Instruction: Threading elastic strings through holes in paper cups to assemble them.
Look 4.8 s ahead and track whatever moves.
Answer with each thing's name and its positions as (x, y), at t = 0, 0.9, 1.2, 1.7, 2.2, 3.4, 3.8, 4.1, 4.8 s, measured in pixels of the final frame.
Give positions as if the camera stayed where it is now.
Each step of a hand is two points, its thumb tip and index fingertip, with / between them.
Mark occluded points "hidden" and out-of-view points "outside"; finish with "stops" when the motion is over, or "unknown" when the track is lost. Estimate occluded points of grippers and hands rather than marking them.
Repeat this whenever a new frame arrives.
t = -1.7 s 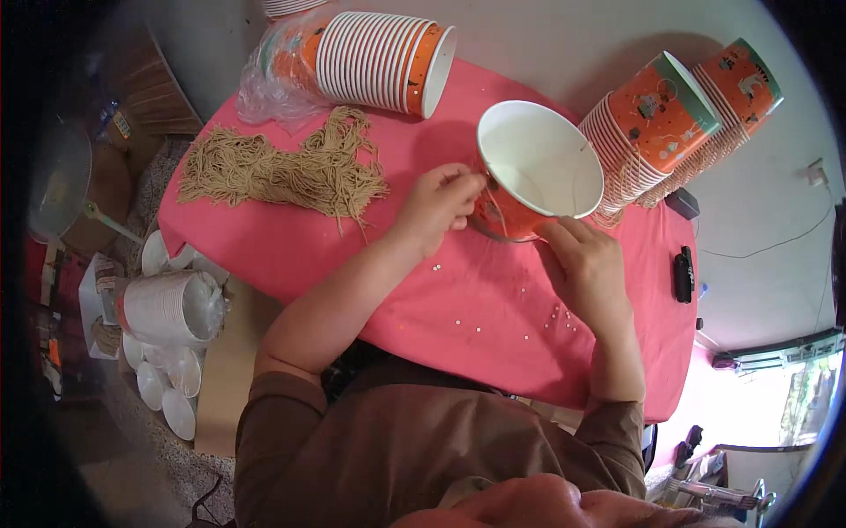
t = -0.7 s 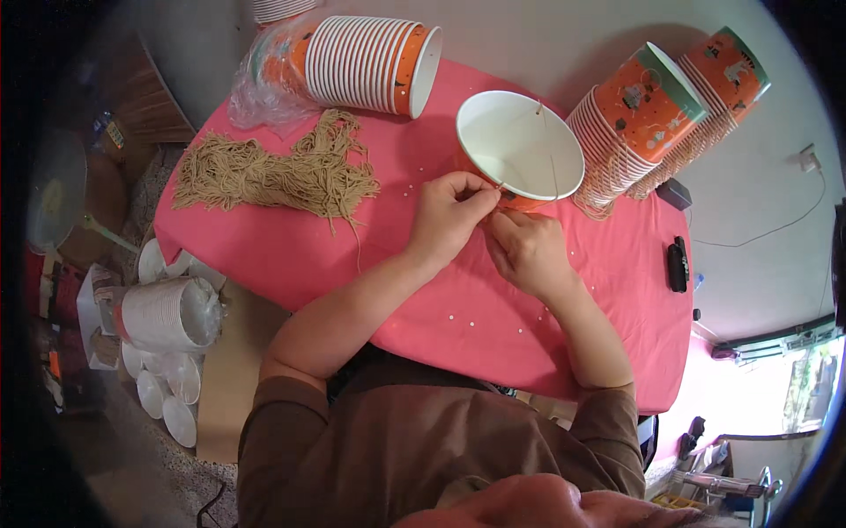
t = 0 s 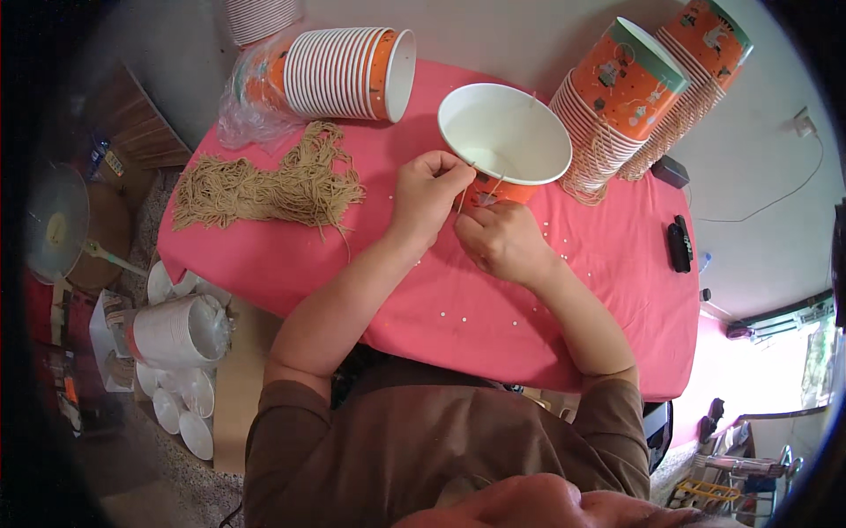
orange printed paper cup: (504, 144) (498, 165) (498, 175) (688, 58) (647, 58) (631, 77) stops
tan elastic string: (463, 198) (505, 146) (502, 143) hidden hidden hidden hidden hidden hidden
orange printed paper cup: (393, 74) (393, 74) (393, 74) (393, 74) (393, 74) (393, 74) (393, 74) (393, 74) (430, 87)
left hand: (469, 168)/(468, 177) (430, 139)/(436, 140) (424, 133)/(435, 136) (443, 159)/(451, 159) (445, 167)/(454, 168) (452, 171)/(460, 173) (446, 169)/(453, 169) (437, 155)/(442, 155) (353, 120)/(354, 102)
right hand: (469, 238)/(477, 235) (563, 203)/(583, 176) (557, 241)/(577, 206) (769, 74)/(751, 65) (705, 42)/(699, 62) (687, 62)/(680, 90) (705, 75)/(681, 99) (564, 100)/(564, 85) (458, 111)/(457, 104)

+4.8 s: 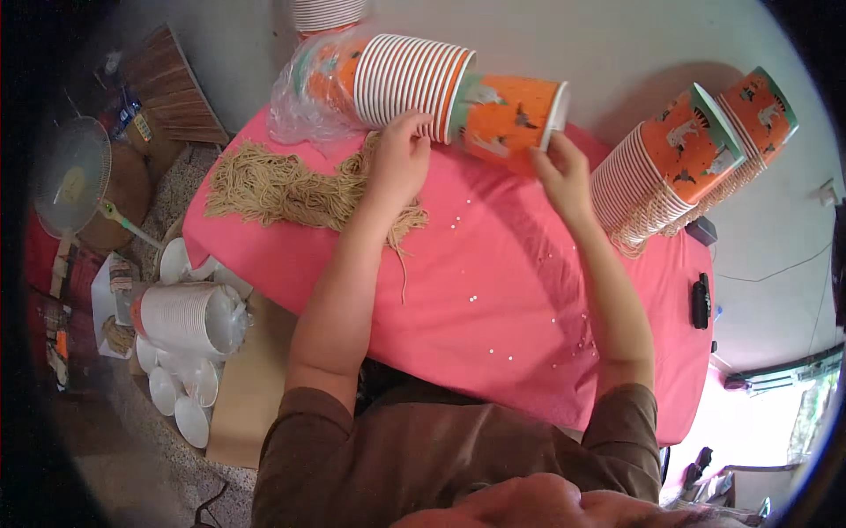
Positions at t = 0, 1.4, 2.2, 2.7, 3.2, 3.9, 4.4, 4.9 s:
orange printed paper cup: (510, 121) (562, 210) (563, 209) (556, 211) stops
tan elastic string: (400, 267) (519, 240) (522, 230) (534, 224) (518, 235) (544, 215) (538, 218) (529, 215)
left hand: (427, 138)/(429, 120) (508, 243)/(504, 239) (515, 234)/(510, 227) (457, 239)/(459, 233) (458, 264)/(477, 252) (516, 216)/(522, 218) (523, 215)/(528, 218) (516, 211)/(524, 215)
right hand: (531, 150)/(530, 142) (549, 252)/(549, 235) (552, 228)/(544, 215) (680, 219)/(682, 219) (623, 246)/(621, 223) (570, 214)/(555, 198) (553, 198)/(546, 180) (548, 223)/(551, 212)

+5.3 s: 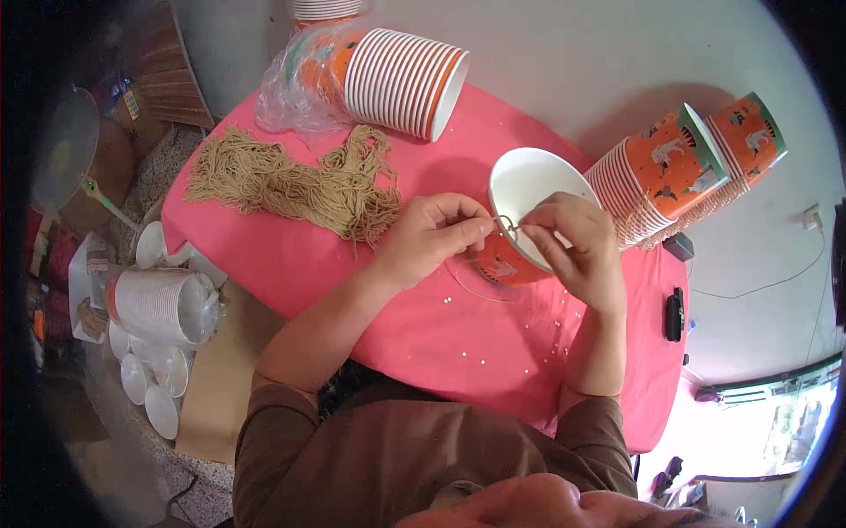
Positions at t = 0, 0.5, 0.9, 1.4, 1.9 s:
tan elastic string: (508, 226) (496, 234) stops
right hand: (529, 231)/(535, 226) (507, 233)/(516, 226) (502, 229)/(514, 231) (499, 228)/(515, 241) (502, 240)/(505, 229)

